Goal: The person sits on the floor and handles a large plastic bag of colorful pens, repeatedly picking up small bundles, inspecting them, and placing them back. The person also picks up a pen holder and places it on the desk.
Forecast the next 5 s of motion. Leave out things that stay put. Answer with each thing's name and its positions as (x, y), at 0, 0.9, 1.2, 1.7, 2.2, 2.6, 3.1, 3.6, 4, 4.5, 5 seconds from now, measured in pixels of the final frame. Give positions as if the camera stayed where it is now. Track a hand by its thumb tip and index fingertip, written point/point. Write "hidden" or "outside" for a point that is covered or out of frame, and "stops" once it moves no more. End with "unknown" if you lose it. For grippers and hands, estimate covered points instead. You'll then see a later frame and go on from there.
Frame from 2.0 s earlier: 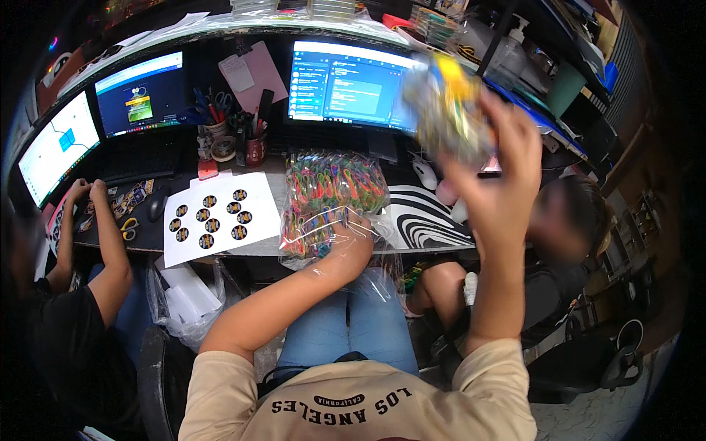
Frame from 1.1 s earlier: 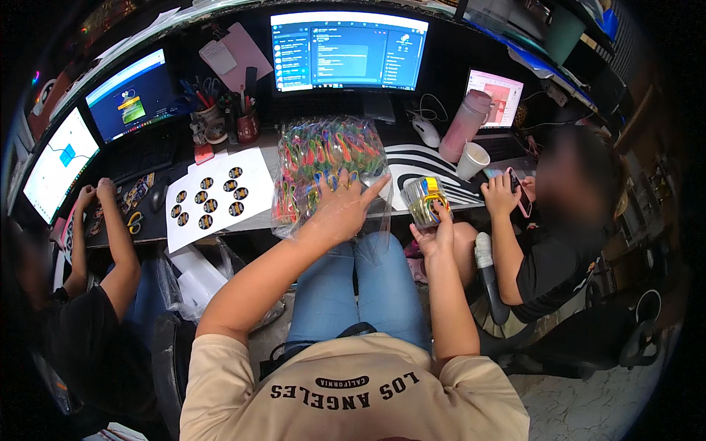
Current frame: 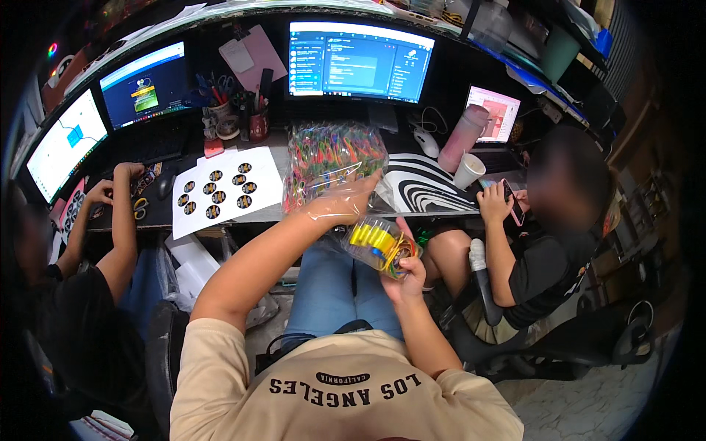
bundle of clear packs with colorful items: (381, 246) (375, 242) (359, 261) (365, 238) (372, 214) (382, 215) (392, 220) (394, 220) (383, 220) (382, 196) (380, 196)
left hand: (361, 208)/(378, 166) (388, 198)/(389, 186) (392, 217)/(395, 185) (396, 236)/(395, 204) (366, 275)/(366, 244) (368, 271)/(370, 245) (363, 249)/(359, 233) (362, 211)/(373, 185) (352, 211)/(354, 187) (357, 213)/(357, 188) (412, 208)/(417, 228)
right hand: (405, 264)/(397, 220) (363, 263)/(381, 240) (347, 268)/(357, 249) (361, 243)/(383, 227) (363, 236)/(386, 219) (371, 231)/(393, 217) (378, 235)/(396, 221) (379, 237)/(401, 223) (370, 236)/(387, 222) (370, 213)/(384, 201) (356, 237)/(369, 227)

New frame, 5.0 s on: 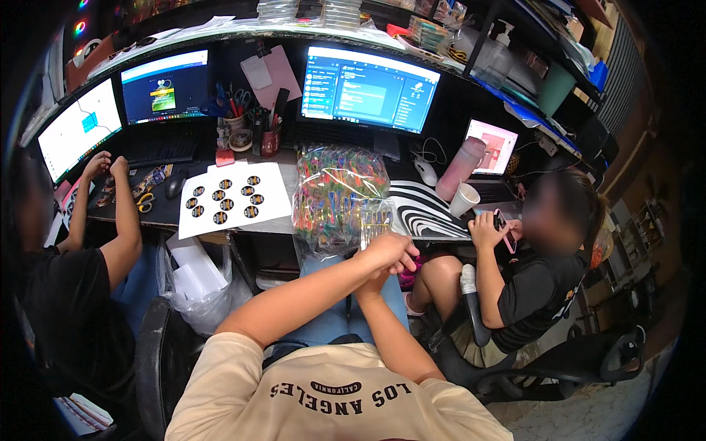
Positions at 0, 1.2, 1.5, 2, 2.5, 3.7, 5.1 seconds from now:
left hand: (408, 234)/(412, 253) (365, 230)/(361, 221) (364, 215)/(354, 211) (362, 226)/(357, 222) (366, 229)/(363, 220) (308, 274)/(299, 287) (318, 275)/(306, 287)
right hand: (353, 260)/(366, 250) (365, 232)/(387, 209) (367, 233)/(387, 213) (371, 230)/(381, 216) (367, 228)/(372, 209) (310, 249)/(324, 252) (300, 221)/(305, 232)

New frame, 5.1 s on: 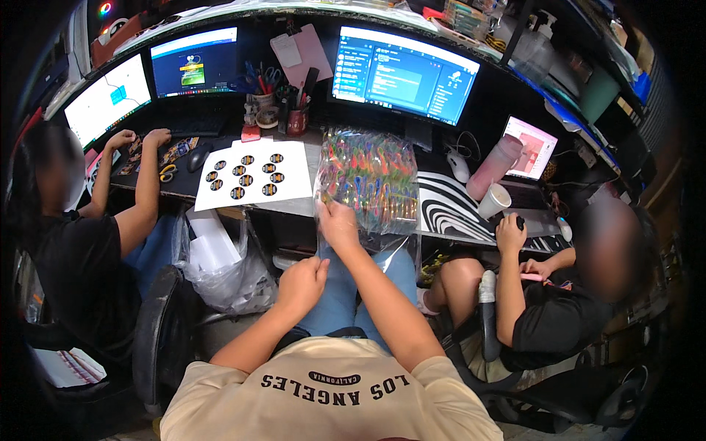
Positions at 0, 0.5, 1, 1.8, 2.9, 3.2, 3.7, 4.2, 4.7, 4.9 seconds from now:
right hand: (318, 204)/(323, 216) (333, 230)/(351, 236) (335, 211)/(342, 220) (358, 227)/(375, 232) (368, 225)/(376, 218) (335, 219)/(330, 195) (332, 238)/(322, 219) (327, 227)/(333, 225) (369, 350)/(346, 314) (437, 278)/(422, 229)

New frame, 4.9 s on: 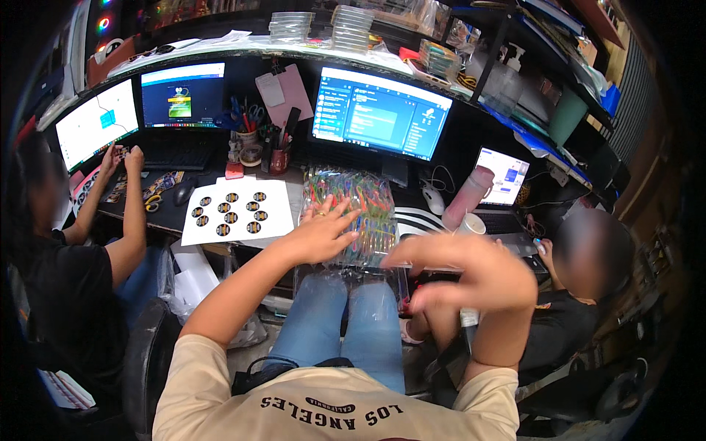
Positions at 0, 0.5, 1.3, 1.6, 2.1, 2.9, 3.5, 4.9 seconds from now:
large clear plastic bag of colorful items: (349, 222) (349, 222) (349, 222) (349, 222) (349, 222) (349, 222) (346, 221) (364, 305)
bundle of clear packs with colorful items: (439, 61) (439, 58) (437, 79) (350, 309) (368, 347) (430, 253) (424, 246) (424, 246)
left hand: (356, 235)/(357, 211) (353, 292)/(359, 259) (369, 330)/(374, 262) (355, 326)/(358, 290) (374, 377)/(366, 333) (273, 287)/(288, 266) (300, 277)/(306, 270) (265, 229)/(284, 239)
right hand: (416, 304)/(399, 263) (424, 39)/(451, 22) (431, 113)/(445, 65) (349, 341)/(344, 313) (364, 378)/(368, 326) (427, 254)/(440, 248) (379, 288)/(375, 274) (483, 262)/(475, 256)

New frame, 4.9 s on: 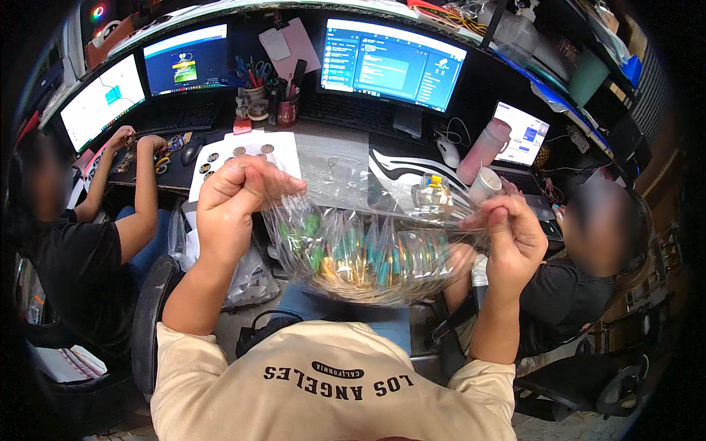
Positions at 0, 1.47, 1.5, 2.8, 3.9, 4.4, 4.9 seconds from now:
large clear plastic bag of colorful items: (364, 251) (354, 345) (356, 345) (341, 346) stops
bundle of clear packs with colorful items: (434, 195) (434, 195) (434, 195) (394, 189) (370, 210) (376, 213) (365, 209)
yellow rubber band: hidden hidden hidden (394, 188) (370, 217) (376, 217) (366, 207)
left hand: (256, 167)/(276, 178) (243, 375)/(245, 342) (236, 382)/(237, 351) (352, 185)/(344, 168) (384, 223)/(359, 186) (386, 224)/(360, 193) (374, 214)/(363, 192)
right hand: (494, 209)/(485, 202) (481, 345)/(475, 332) (483, 358)/(477, 344) (398, 205)/(410, 162) (376, 243)/(394, 181) (383, 241)/(398, 186) (393, 218)/(392, 199)

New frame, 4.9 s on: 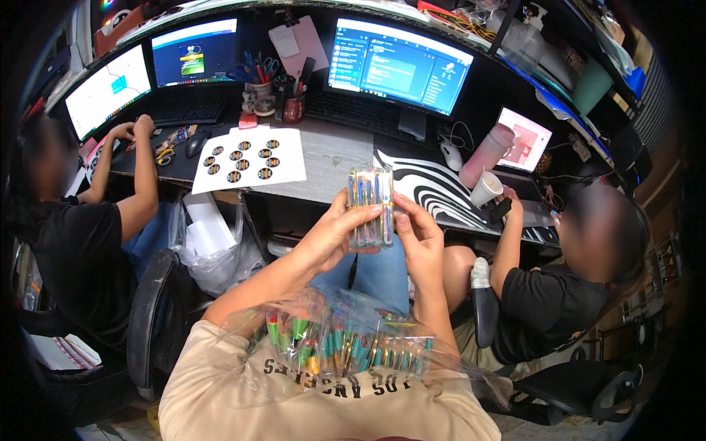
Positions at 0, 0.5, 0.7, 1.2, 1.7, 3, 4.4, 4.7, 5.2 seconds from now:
bundle of clear packs with colorful items: (370, 207) (376, 220) (375, 220) (378, 222) (376, 224) (377, 225) (401, 264) (389, 237) (375, 207)
yellow rubber band: (371, 205) (380, 223) (380, 222) (385, 226) (388, 229) (383, 232) (427, 230) hidden hidden
left hand: (380, 212)/(368, 191) (390, 243)/(391, 206) (391, 241)/(390, 203) (392, 242)/(393, 206) (392, 246)/(387, 201) (388, 253)/(381, 191) (391, 305)/(411, 232) (387, 269)/(402, 221) (389, 225)/(384, 188)
right hand: (397, 217)/(397, 199) (399, 223)/(402, 221) (400, 222)/(404, 220) (410, 219)/(415, 219) (414, 223)/(418, 224) (405, 232)/(412, 231) (437, 200)/(436, 193) (450, 197)/(451, 190) (401, 213)/(394, 205)

